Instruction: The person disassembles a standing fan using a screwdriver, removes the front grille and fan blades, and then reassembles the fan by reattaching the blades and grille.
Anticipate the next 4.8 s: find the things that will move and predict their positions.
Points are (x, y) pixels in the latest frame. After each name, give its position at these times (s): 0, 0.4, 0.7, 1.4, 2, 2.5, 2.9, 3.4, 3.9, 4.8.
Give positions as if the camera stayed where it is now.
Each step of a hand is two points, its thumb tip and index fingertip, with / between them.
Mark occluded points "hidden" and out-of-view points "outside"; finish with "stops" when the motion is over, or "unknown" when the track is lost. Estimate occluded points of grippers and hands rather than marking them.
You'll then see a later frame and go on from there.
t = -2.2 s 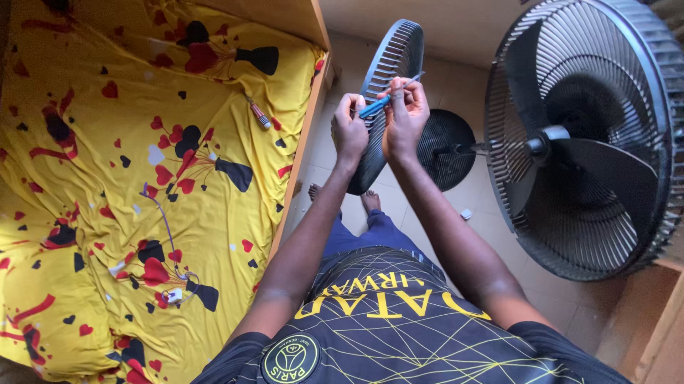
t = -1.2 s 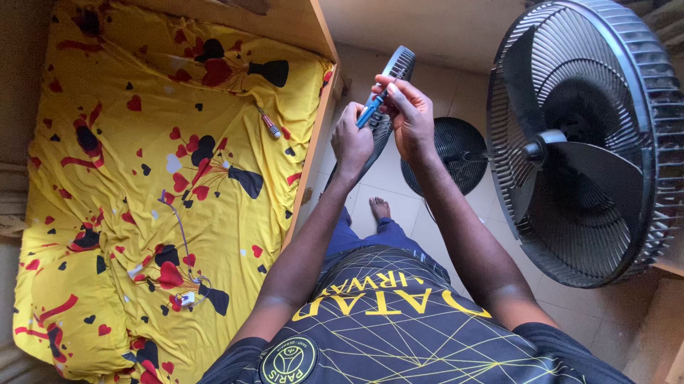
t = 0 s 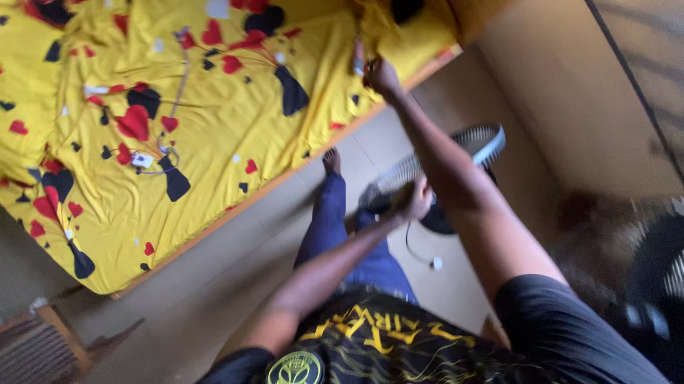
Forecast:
black front fan grille: (438, 169) (381, 137) (363, 128) (480, 127) (517, 156) (503, 140) (532, 136) (538, 132) (540, 115) (527, 120)
stars-and-stripes screwdriver: (359, 55) (331, 38) (345, 51) (476, 197) (505, 188) (526, 158) (533, 155) (536, 152) (525, 153) (532, 156)
left hand: (432, 187)/(431, 172) (381, 159)/(379, 160) (371, 146)/(370, 145) (445, 136)/(453, 129) (510, 129)/(517, 125) (503, 110)/(508, 111) (524, 113)/(527, 116) (528, 105)/(533, 108) (533, 93)/(537, 94) (522, 88)/(527, 92)
right hand: (362, 69)/(366, 62) (320, 29)/(336, 31) (323, 24)/(329, 26) (485, 211)/(497, 200) (536, 216)/(542, 205) (569, 179)/(567, 173) (584, 175)/(580, 170) (587, 172)/(587, 163) (593, 170)/(557, 175) (571, 174)/(572, 170)

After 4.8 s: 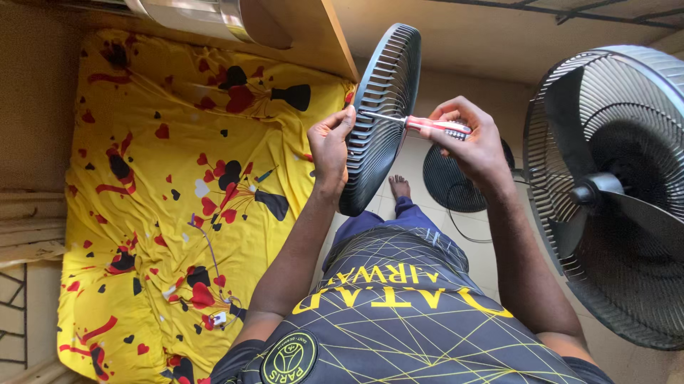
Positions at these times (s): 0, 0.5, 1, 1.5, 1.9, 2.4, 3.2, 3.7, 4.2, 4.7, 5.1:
black front fan grille: (379, 119) (380, 125) (382, 126) (382, 122) (386, 121) (388, 121) (392, 122) (394, 122) (402, 129) (411, 136) (442, 116)
stars-and-stripes screwdriver: (427, 126) (428, 125) (424, 135) (426, 129) (428, 131) (429, 133) (426, 140) (430, 142) (433, 142) (443, 125) (477, 142)
left hand: (350, 110)/(360, 107) (351, 112)/(358, 111) (353, 112)/(360, 112) (356, 110)/(361, 108) (359, 109)/(363, 110) (361, 108)/(365, 109) (363, 109)/(367, 108) (369, 107)/(372, 110) (381, 104)/(381, 110) (387, 90)/(391, 96) (392, 90)/(399, 97)
right hand: (422, 130)/(431, 122) (420, 133)/(435, 120) (411, 143)/(430, 128) (417, 142)/(436, 125) (419, 144)/(438, 127) (420, 144)/(432, 128) (418, 153)/(434, 135) (420, 155)/(434, 139) (444, 140)/(445, 144) (440, 132)/(443, 118) (475, 155)/(480, 144)

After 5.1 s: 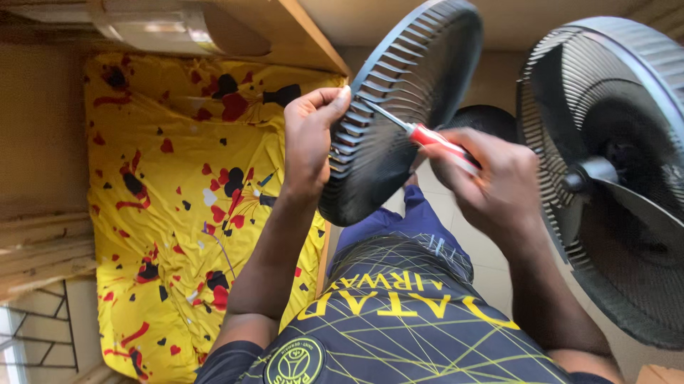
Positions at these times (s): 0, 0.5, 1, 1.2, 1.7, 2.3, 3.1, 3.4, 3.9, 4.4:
black front fan grille: (401, 112) (392, 98) (385, 107) stops
stars-and-stripes screwdriver: (430, 140) (454, 152) (444, 153) (445, 153) (445, 149) (446, 146) (446, 137) (446, 137) (446, 148) (443, 140)
left hand: (345, 91)/(353, 97) (332, 101)/(341, 104) (332, 107)/(342, 108) (333, 108)/(343, 109) (335, 109)/(344, 110) (333, 109)/(344, 111) (332, 107)/(343, 109) (334, 108)/(343, 109) stops
right hand: (427, 154)/(435, 141) (438, 169)/(461, 135) (433, 166)/(455, 137) (433, 167)/(457, 140) (431, 164)/(455, 131) (430, 171)/(455, 128) (437, 157)/(453, 121) (439, 158)/(454, 123) (464, 150)/(469, 150) (440, 144)/(451, 129)

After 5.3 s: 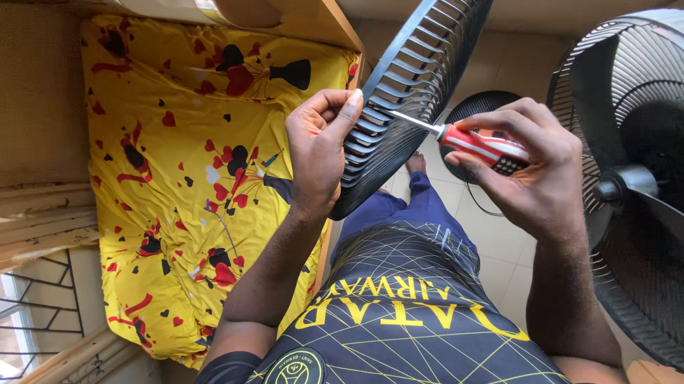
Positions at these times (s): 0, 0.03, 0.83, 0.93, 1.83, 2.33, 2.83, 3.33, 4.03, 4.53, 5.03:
black front fan grille: (407, 98) (407, 98) (405, 99) (405, 99) (411, 119) (336, 146) (276, 159) (233, 121) (430, 148) (566, 150) (537, 120)
stars-and-stripes screwdriver: (468, 142) (468, 142) (453, 142) (453, 142) (490, 159) (532, 203) (494, 252) (481, 228) (470, 208) (539, 207) (521, 180)
left hand: (354, 95)/(363, 99) (354, 96)/(363, 99) (354, 98)/(363, 101) (355, 99)/(363, 102) (362, 103)/(369, 106) (276, 142)/(276, 138) (274, 179)/(260, 170) (244, 149)/(228, 150) (411, 195)/(418, 187) (434, 89)/(429, 90) (436, 100)/(432, 93)
right hand: (449, 156)/(465, 124) (450, 160)/(467, 124) (449, 144)/(453, 133) (442, 150)/(453, 129) (465, 169)/(485, 149) (518, 206)/(527, 207) (483, 255)/(492, 257) (465, 231)/(473, 237) (469, 187)/(465, 191) (541, 191)/(541, 194) (538, 166)/(536, 170)

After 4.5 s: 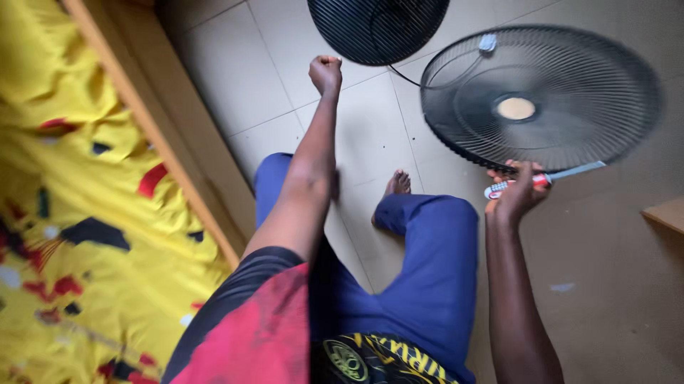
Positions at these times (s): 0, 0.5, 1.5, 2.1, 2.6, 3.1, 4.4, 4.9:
black front fan grille: (538, 100) (482, 63) (478, 130) (617, 237) outside outside outside outside
stars-and-stripes screwdriver: (529, 183) (497, 158) (470, 198) (558, 294) (670, 361) (667, 340) (680, 330) outside
left hand: (340, 56)/(335, 61) (347, 60)/(339, 55) (353, 49)/(357, 46) (518, 149)/(521, 156) outside outside outside outside
right hand: (525, 163)/(525, 166) (511, 134)/(509, 137) (477, 182)/(476, 183) (560, 291)/(572, 270) (668, 351)/(682, 338) (661, 327)/(678, 335) outside outside

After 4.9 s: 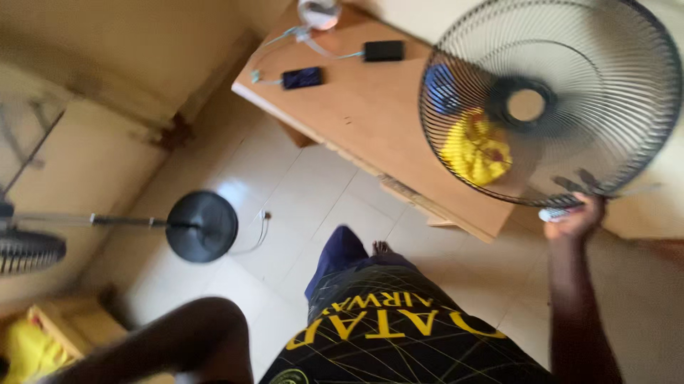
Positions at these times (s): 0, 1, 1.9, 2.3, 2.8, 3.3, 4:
black front fan grille: (545, 101) (539, 131) (382, 196) outside outside stops
stars-and-stripes screwdriver: (564, 212) (546, 247) (506, 225) (444, 221) (379, 355) outside outside
yellow patterned cloth: (476, 147) (476, 147) (328, 282) outside outside outside outside
blue calculator: (441, 89) (379, 34) (323, 87) stops
left hand: (292, 166)/(286, 157) (379, 75)/(388, 55) (331, 286)/(317, 276) outside outside outside outside
right hand: (581, 198)/(590, 179) (555, 236)/(564, 219) (503, 199)/(505, 194) (428, 198)/(435, 199) outside outside outside

